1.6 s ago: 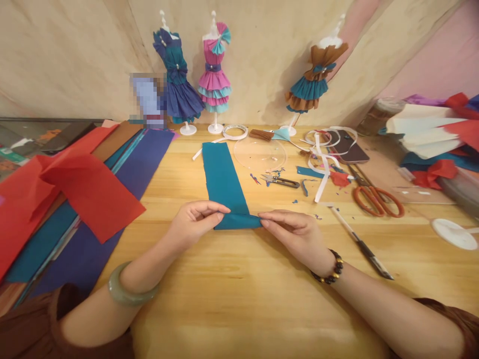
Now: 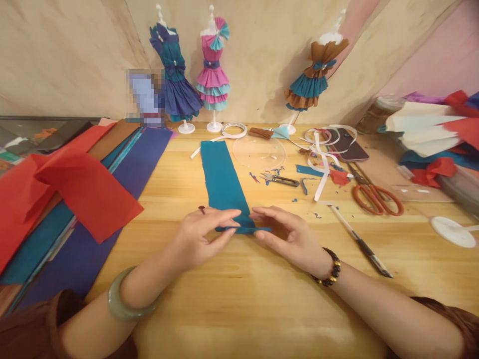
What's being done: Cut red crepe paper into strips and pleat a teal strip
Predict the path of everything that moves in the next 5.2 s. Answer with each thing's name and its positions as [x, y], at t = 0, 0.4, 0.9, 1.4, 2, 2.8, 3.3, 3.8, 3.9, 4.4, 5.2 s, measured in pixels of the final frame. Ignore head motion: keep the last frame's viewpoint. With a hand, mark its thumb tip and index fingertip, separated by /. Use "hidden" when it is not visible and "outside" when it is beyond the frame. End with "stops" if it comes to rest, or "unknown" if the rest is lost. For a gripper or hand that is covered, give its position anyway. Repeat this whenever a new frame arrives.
left hand: [232, 228]/[241, 213] [233, 238]/[252, 227] [235, 238]/[245, 231] [239, 236]/[245, 232] [240, 237]/[243, 236] [233, 235]/[239, 233] [237, 238]/[242, 235] [235, 235]/[240, 235] [236, 235]/[239, 236] [235, 233]/[240, 236] [238, 237]/[244, 240]
right hand: [256, 235]/[250, 213] [253, 240]/[245, 231] [253, 237]/[249, 234] [253, 234]/[246, 232] [250, 236]/[243, 236] [255, 238]/[247, 235] [253, 237]/[247, 235] [255, 237]/[250, 235] stops

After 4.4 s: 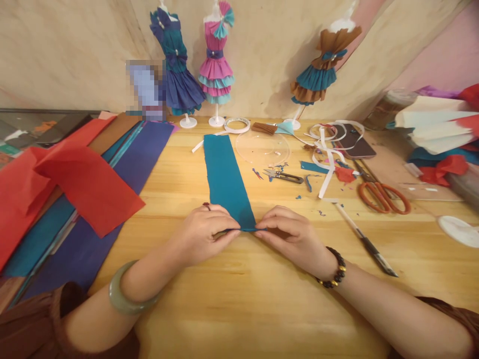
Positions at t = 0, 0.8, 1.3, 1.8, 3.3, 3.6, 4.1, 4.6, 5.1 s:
left hand: [238, 229]/[243, 232] [241, 233]/[246, 236] [239, 232]/[245, 239] [242, 233]/[247, 236] [240, 230]/[243, 230] [240, 230]/[245, 235] [234, 221]/[242, 218] [226, 211]/[234, 215] [231, 215]/[234, 212]
right hand: [258, 233]/[254, 231] [256, 235]/[254, 234] [256, 236]/[254, 237] [253, 236]/[247, 236] [254, 233]/[249, 234] [253, 234]/[247, 231] [256, 229]/[248, 224] [266, 220]/[259, 219] [260, 221]/[257, 217]

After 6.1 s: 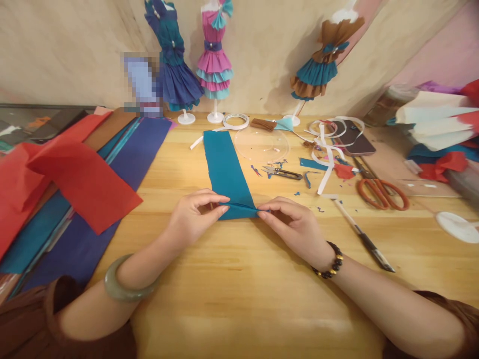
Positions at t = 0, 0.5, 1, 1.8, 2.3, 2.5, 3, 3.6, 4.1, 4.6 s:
left hand: [227, 208]/[231, 204] [226, 207]/[228, 207] [225, 206]/[227, 206] [233, 214]/[236, 205] [238, 218]/[242, 220] [241, 221]/[246, 224] [237, 219]/[241, 223] [239, 220]/[243, 222] [238, 220]/[243, 219] [231, 213]/[233, 219]
right hand: [261, 213]/[257, 213] [262, 212]/[259, 213] [262, 211]/[259, 214] [258, 214]/[253, 216] [248, 226]/[242, 210] [249, 224]/[242, 221] [251, 224]/[245, 216] [250, 224]/[245, 222] [252, 223]/[246, 222] [258, 218]/[251, 215]

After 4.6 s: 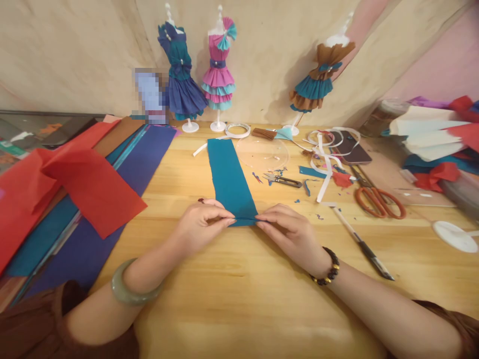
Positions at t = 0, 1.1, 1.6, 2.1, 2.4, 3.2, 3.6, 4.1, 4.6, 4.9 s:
left hand: [234, 219]/[236, 225] [226, 213]/[233, 209] [224, 212]/[231, 209] [224, 212]/[233, 211] [228, 215]/[234, 213] [232, 222]/[238, 208] [241, 234]/[245, 231] stops
right hand: [260, 224]/[253, 221] [266, 220]/[260, 219] [268, 221]/[260, 220] [266, 221]/[261, 220] [266, 222]/[261, 221] [265, 224]/[256, 219] [262, 232]/[249, 219] [251, 240]/[244, 229] [253, 236]/[247, 231] [254, 235]/[248, 233]

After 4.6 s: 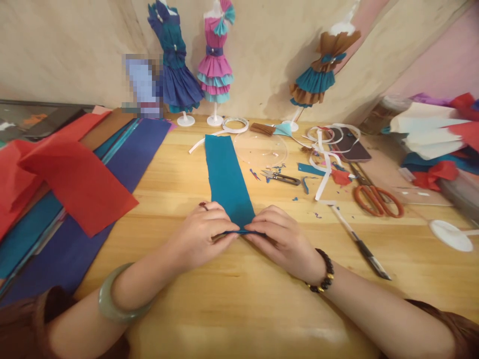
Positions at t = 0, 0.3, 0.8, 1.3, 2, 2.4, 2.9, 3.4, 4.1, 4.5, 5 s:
left hand: [236, 231]/[239, 234] [237, 232]/[240, 233] [235, 230]/[239, 234] [237, 230]/[240, 232] [233, 224]/[237, 231] [236, 226]/[239, 231] [232, 223]/[237, 226] [232, 220]/[233, 226] [224, 212]/[230, 202] [222, 211]/[229, 212] [226, 214]/[230, 209]
right hand: [249, 236]/[243, 231] [250, 234]/[244, 232] [250, 233]/[245, 230] [250, 233]/[245, 231] [254, 228]/[249, 227] [251, 229]/[247, 226] [251, 227]/[246, 227] [253, 225]/[248, 226] [260, 220]/[253, 216] [263, 217]/[253, 219] [257, 218]/[254, 215]

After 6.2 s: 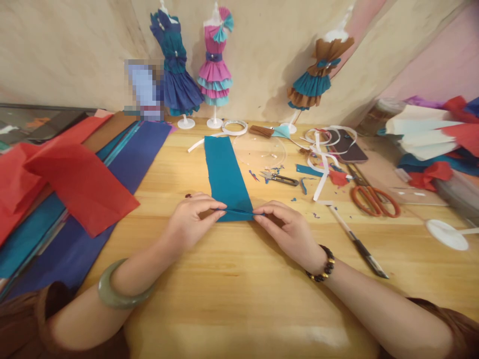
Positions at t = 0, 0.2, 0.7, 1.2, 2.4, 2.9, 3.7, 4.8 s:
left hand: [224, 210]/[227, 211] [223, 211]/[226, 209] [222, 209]/[224, 212] [233, 222]/[237, 216] [235, 225]/[237, 228] [231, 221]/[231, 224] [228, 219]/[229, 222] [223, 211]/[226, 208]
right hand: [256, 216]/[252, 216] [257, 217]/[253, 216] [258, 215]/[254, 217] [256, 221]/[249, 221] [248, 228]/[243, 227] [253, 224]/[248, 223] [256, 221]/[249, 221] [260, 218]/[253, 216]

